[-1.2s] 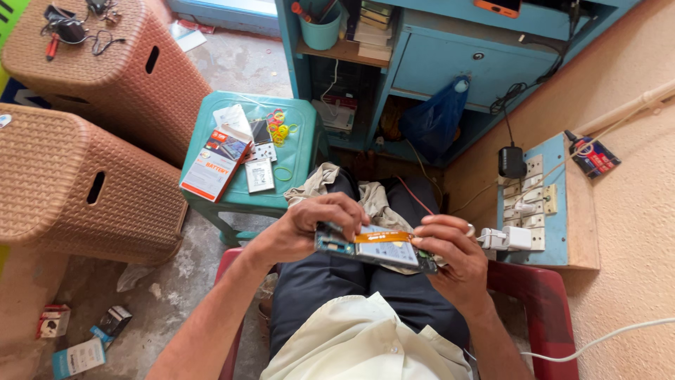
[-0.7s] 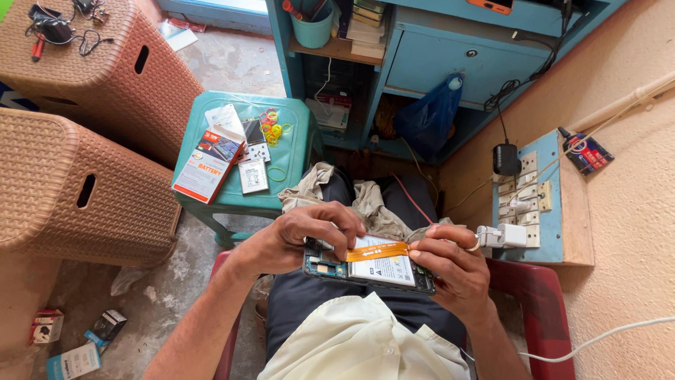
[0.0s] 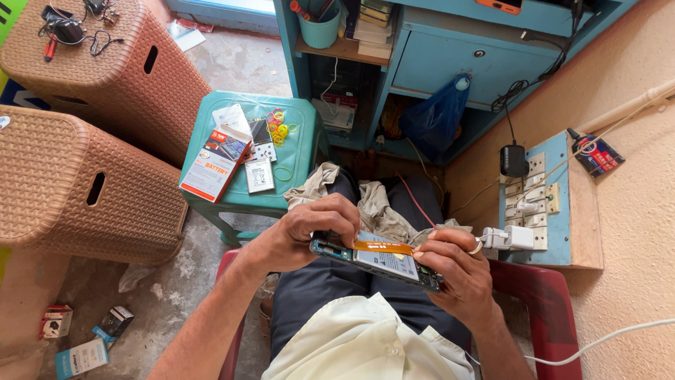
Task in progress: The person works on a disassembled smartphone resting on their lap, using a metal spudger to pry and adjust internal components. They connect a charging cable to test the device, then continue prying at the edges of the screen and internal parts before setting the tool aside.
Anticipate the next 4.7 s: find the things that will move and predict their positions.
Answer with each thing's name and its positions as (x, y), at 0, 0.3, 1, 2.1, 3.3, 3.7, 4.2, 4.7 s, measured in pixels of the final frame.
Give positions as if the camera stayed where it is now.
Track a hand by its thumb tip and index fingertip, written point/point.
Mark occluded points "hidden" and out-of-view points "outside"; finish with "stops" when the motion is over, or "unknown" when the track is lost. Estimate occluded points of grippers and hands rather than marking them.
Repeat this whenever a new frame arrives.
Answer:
disassembled black smartphone: (377, 260) (374, 261) (371, 260) (379, 224) (375, 223) stops
left hand: (343, 263)/(349, 246) (341, 266)/(351, 249) (337, 260)/(347, 245) (359, 215)/(361, 210) (356, 214)/(358, 208) stops
right hand: (410, 268)/(420, 255) (409, 269)/(420, 256) (409, 271)/(420, 258) (403, 249)/(399, 240) (400, 247)/(396, 236) (399, 246)/(395, 237) stops

